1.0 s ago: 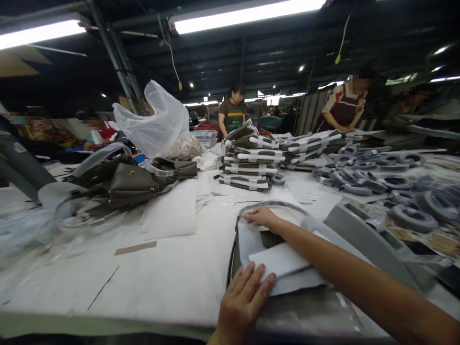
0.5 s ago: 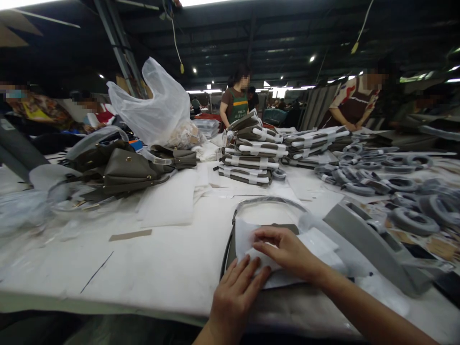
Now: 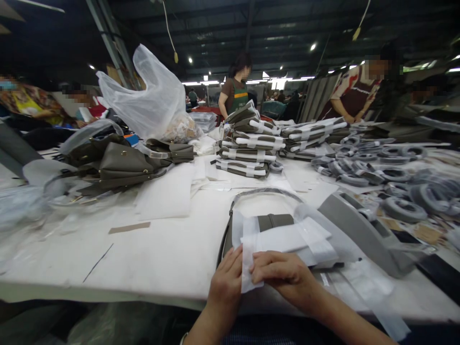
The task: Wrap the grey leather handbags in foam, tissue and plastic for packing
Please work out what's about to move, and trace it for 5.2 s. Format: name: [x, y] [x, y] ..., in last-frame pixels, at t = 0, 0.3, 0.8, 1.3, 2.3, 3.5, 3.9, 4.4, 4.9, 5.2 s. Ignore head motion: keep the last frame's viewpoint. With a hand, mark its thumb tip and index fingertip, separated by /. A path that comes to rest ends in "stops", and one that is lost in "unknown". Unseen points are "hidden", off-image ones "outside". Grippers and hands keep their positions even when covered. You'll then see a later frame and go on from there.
translucent plastic wrapping strip: [249, 254] [249, 267] [257, 268] [257, 268] [258, 272] [257, 281] [262, 293] [266, 300] [269, 326] [276, 307]
left hand: [252, 274]/[254, 257] [240, 265]/[247, 248] [241, 265]/[256, 253] [244, 266]/[257, 254] [242, 266]/[257, 253] [252, 285]/[259, 252] [255, 271]/[259, 250] [256, 272]/[259, 251] [255, 268]/[259, 250] [255, 268]/[260, 252]
right hand: [259, 278]/[253, 287] [264, 290]/[252, 295] [259, 222]/[256, 218] [244, 220]/[241, 221] [291, 286]/[276, 273] [274, 285]/[264, 281] [294, 302]/[278, 294] [289, 312]/[272, 301] outside/[265, 335] [290, 303]/[269, 298]

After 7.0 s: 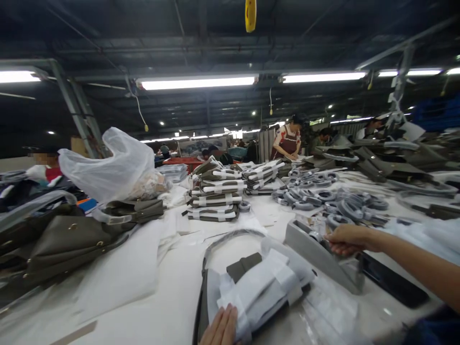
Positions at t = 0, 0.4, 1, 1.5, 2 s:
grey leather handbag in white wrapping: hidden hidden [253, 286] [253, 289] [242, 290]
piece of clear tape: [323, 233] [330, 234] [366, 261] [371, 274] [234, 293]
right hand: [320, 237]/[331, 247] [336, 229]/[343, 236] [370, 269]/[378, 278] [372, 275]/[378, 284] [241, 299]/[246, 302]

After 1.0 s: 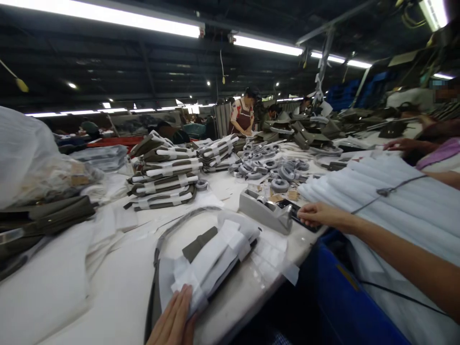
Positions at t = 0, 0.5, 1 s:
grey leather handbag in white wrapping: [207, 261] [206, 264] [193, 270]
translucent plastic wrapping strip: [188, 281] [187, 282] [181, 289]
piece of clear tape: [293, 211] [296, 219] [184, 278]
right hand: [295, 217]/[300, 220] [296, 221]/[300, 225] [190, 281]/[197, 280]

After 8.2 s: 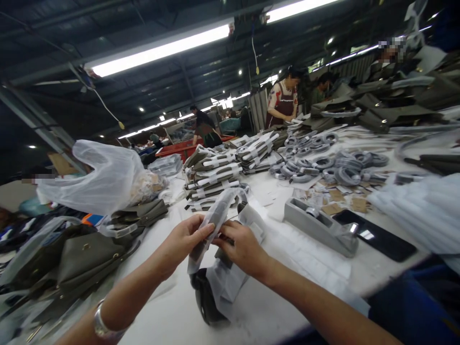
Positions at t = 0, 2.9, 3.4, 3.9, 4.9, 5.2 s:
coiled strap wrapped in plastic: [219, 228] hidden hidden hidden [220, 217] [218, 216]
small cardboard strip: hidden hidden hidden [323, 178] [264, 266] [237, 230]
right hand: [214, 241]/[210, 234] [321, 204]/[324, 203] [338, 189]/[344, 187] [326, 189]/[323, 191] [274, 264]/[273, 267] [249, 234]/[249, 239]

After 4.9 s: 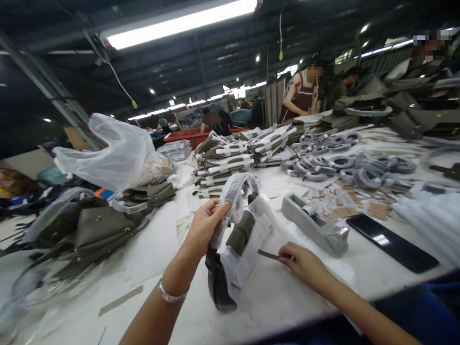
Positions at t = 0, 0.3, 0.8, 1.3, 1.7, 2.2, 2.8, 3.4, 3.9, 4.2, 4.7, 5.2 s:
grey leather handbag in white wrapping: [239, 249] [237, 251] [235, 252] [234, 248] [232, 252] [227, 261] [227, 261] [228, 263] [232, 259] [241, 251] [240, 254] [242, 246]
coiled strap wrapped in plastic: [236, 203] [235, 202] [232, 199] [232, 198] [230, 200] [225, 204] [225, 209] [226, 209] [231, 205] [235, 202] [234, 206] [233, 206]
small cardboard strip: [270, 256] [251, 218] [237, 208] [232, 209] [229, 210] [237, 217] [227, 221] [217, 221] [223, 213] [226, 211] [230, 216] [229, 216]
left hand: [229, 202]/[230, 204] [231, 203]/[233, 212] [232, 204]/[234, 211] [230, 206]/[236, 210] [228, 205]/[204, 184] [223, 206]/[217, 195] [224, 211]/[218, 205] [221, 215]/[224, 214] [220, 219]/[222, 208] [228, 231]/[226, 205] [230, 218]/[227, 210] unknown
right hand: [281, 256]/[279, 259] [264, 224]/[262, 228] [237, 207]/[228, 206] [234, 205]/[226, 208] [230, 205]/[224, 205] [243, 205]/[237, 206] [230, 214]/[226, 209] [224, 212]/[224, 209] [225, 217]/[226, 216] [226, 216]/[230, 219] [233, 214]/[228, 213] [307, 209]/[308, 204]

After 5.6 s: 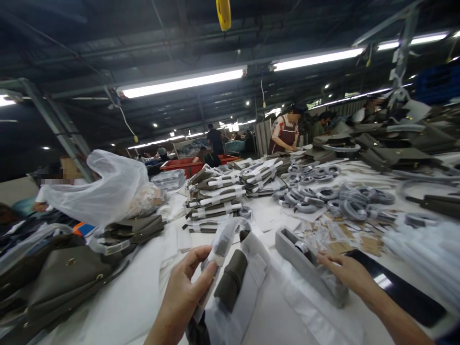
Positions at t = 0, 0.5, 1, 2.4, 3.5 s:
grey leather handbag in white wrapping: [230, 292] [234, 293] hidden [230, 309] [226, 311]
coiled strap wrapped in plastic: [219, 249] [217, 246] hidden [219, 256] [227, 256]
small cardboard strip: [215, 261] [214, 259] hidden [228, 266] [226, 270]
piece of clear tape: [316, 256] [334, 269] [336, 281] [231, 268] [228, 271]
right hand: [316, 256]/[318, 267] [342, 269]/[338, 274] [340, 291]/[336, 296] [232, 269]/[227, 269] [232, 267]/[228, 279]

